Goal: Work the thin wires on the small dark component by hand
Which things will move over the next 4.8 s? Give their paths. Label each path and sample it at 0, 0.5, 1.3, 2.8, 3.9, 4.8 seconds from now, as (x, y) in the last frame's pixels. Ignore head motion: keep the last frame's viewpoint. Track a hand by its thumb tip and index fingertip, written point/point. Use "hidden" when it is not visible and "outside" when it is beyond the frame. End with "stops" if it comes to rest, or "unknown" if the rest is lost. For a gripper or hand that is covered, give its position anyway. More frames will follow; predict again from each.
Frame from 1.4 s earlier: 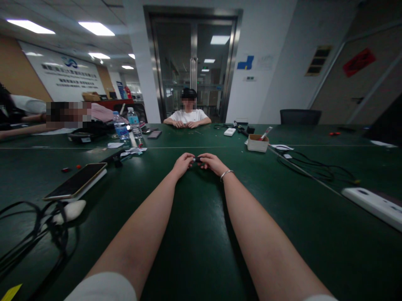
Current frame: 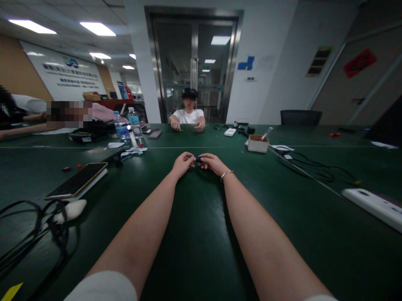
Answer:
left hand: (195, 158)/(194, 157) (194, 158)/(194, 157) (195, 156)/(193, 163) (192, 154)/(191, 165) (194, 158)/(194, 159) (194, 157)/(194, 158)

